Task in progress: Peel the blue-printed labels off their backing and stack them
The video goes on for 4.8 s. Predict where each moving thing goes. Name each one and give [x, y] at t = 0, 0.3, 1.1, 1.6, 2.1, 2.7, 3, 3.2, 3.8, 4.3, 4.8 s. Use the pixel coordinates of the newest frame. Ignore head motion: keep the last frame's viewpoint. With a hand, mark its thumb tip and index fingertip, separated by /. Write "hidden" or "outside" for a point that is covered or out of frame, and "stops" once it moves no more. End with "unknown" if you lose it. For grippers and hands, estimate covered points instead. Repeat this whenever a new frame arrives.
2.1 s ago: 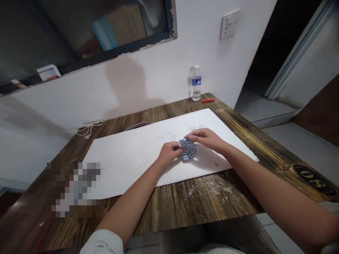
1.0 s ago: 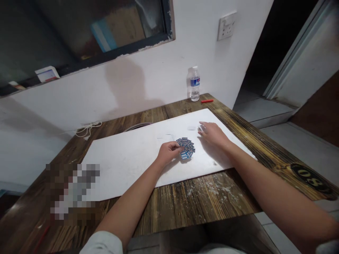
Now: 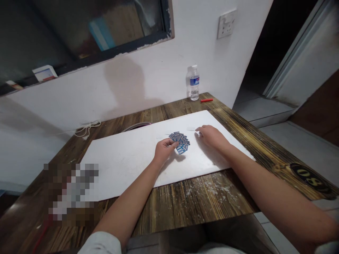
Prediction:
fanned bunch of blue-printed labels: [180, 143] [180, 142] [171, 136] [172, 136] [172, 136] [171, 136] [173, 137] stops
small blue-printed label: [199, 133] [200, 133] [181, 139] [178, 144] [182, 138] [179, 139] [180, 141] [177, 144] [176, 144] [176, 144] hidden
left hand: [178, 143]/[176, 146] [178, 143]/[175, 147] [171, 138]/[170, 140] [171, 137]/[170, 141] [171, 137]/[170, 140] [171, 137]/[170, 139] [173, 138]/[172, 140] stops
right hand: [201, 134]/[196, 131] [202, 135]/[194, 128] [186, 137]/[183, 139] [181, 148]/[176, 146] [186, 137]/[184, 133] [183, 138]/[185, 139] [182, 141]/[182, 141] [180, 144]/[184, 148] [178, 144]/[184, 149] [179, 143]/[183, 148] [178, 141]/[183, 146]

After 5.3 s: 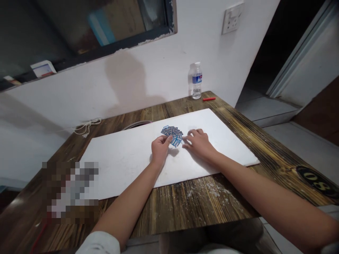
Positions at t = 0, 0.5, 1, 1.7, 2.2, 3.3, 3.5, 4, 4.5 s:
fanned bunch of blue-printed labels: [173, 135] [173, 136] [183, 143] [185, 146] [183, 144] [180, 141] stops
small blue-printed label: hidden [188, 138] [191, 132] [182, 136] hidden hidden hidden hidden hidden
small blue-printed label: [192, 127] [192, 127] [192, 127] [192, 127] [192, 127] [193, 138] [192, 139] [193, 136] [188, 130]
left hand: [172, 136]/[171, 139] [173, 137]/[171, 139] [181, 143]/[179, 146] [183, 146]/[181, 149] [182, 144]/[179, 147] [178, 141]/[176, 145] stops
right hand: [184, 144]/[183, 140] [190, 140]/[187, 141] [192, 130]/[193, 129] [186, 136]/[185, 138] [193, 130]/[190, 124] [194, 139]/[194, 142] [194, 139]/[194, 141] [196, 137]/[192, 138] [193, 128]/[191, 126]

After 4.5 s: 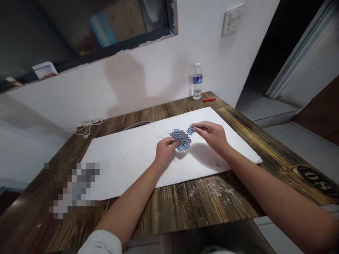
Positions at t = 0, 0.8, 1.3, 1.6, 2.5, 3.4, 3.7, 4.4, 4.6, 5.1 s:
fanned bunch of blue-printed labels: [181, 140] [187, 148] [188, 147] [188, 147] [189, 149] [168, 133] [164, 132] stops
small blue-printed label: [190, 131] [189, 133] [185, 138] [184, 138] [186, 140] hidden hidden hidden hidden hidden
left hand: [179, 141]/[178, 144] [186, 147]/[184, 150] [186, 147]/[184, 151] [186, 147]/[183, 151] [187, 149]/[185, 151] [167, 135]/[167, 138] [164, 134]/[164, 137] stops
right hand: [195, 129]/[192, 127] [193, 131]/[194, 130] [188, 137]/[187, 139] [188, 137]/[186, 138] [188, 140]/[187, 141] [181, 152]/[175, 143] [180, 150]/[177, 140] [174, 141]/[177, 139] [175, 140]/[176, 139] [177, 136]/[177, 134]

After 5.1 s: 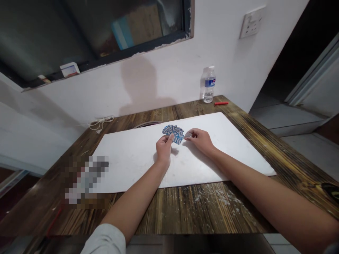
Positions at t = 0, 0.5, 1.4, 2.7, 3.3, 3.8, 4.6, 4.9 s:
fanned bunch of blue-printed labels: [173, 133] [174, 133] [180, 136] [182, 137] stops
small blue-printed label: [187, 137] [187, 132] [186, 126] [184, 127] [186, 128] [186, 129] stops
left hand: [173, 135]/[173, 137] [174, 135]/[174, 137] [179, 137]/[178, 139] [182, 138]/[180, 140] stops
right hand: [186, 138]/[186, 136] [187, 133]/[185, 131] [191, 124]/[187, 124] [190, 121]/[186, 124] [191, 121]/[185, 127] [191, 122]/[185, 128] [186, 128]/[186, 131] [185, 130]/[186, 132]

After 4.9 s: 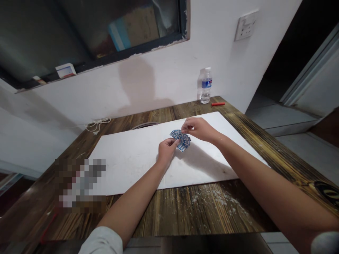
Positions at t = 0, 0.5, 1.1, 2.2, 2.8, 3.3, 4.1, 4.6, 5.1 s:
fanned bunch of blue-printed labels: [181, 140] [180, 139] [197, 156] [174, 136] [175, 136] [175, 135] [172, 135] [167, 133] [168, 133]
small blue-printed label: hidden hidden hidden hidden hidden hidden [184, 139] [180, 131] [180, 130]
left hand: [180, 140]/[179, 143] [180, 140]/[179, 143] [194, 156]/[194, 156] [173, 136]/[173, 139] [174, 137]/[173, 139] [174, 136]/[173, 139] [172, 136]/[172, 139] [167, 135]/[167, 137] [168, 135]/[168, 137]

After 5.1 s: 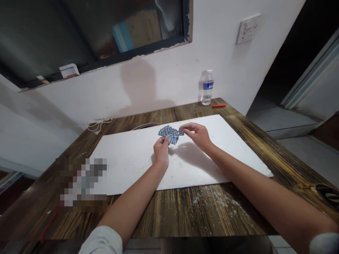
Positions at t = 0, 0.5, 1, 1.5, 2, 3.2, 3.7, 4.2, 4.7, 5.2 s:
fanned bunch of blue-printed labels: [169, 134] [170, 134] [169, 134] [170, 134] [170, 135] [191, 150] [176, 138] stops
left hand: [169, 136]/[169, 138] [169, 135]/[169, 137] [169, 136]/[169, 138] [170, 135]/[170, 137] [170, 136]/[170, 138] [190, 152]/[187, 152] [176, 138]/[175, 142] stops
right hand: [182, 130]/[180, 128] [180, 130]/[182, 131] [179, 132]/[184, 134] [178, 133]/[180, 136] [177, 134]/[178, 136] [177, 148]/[173, 143] unknown

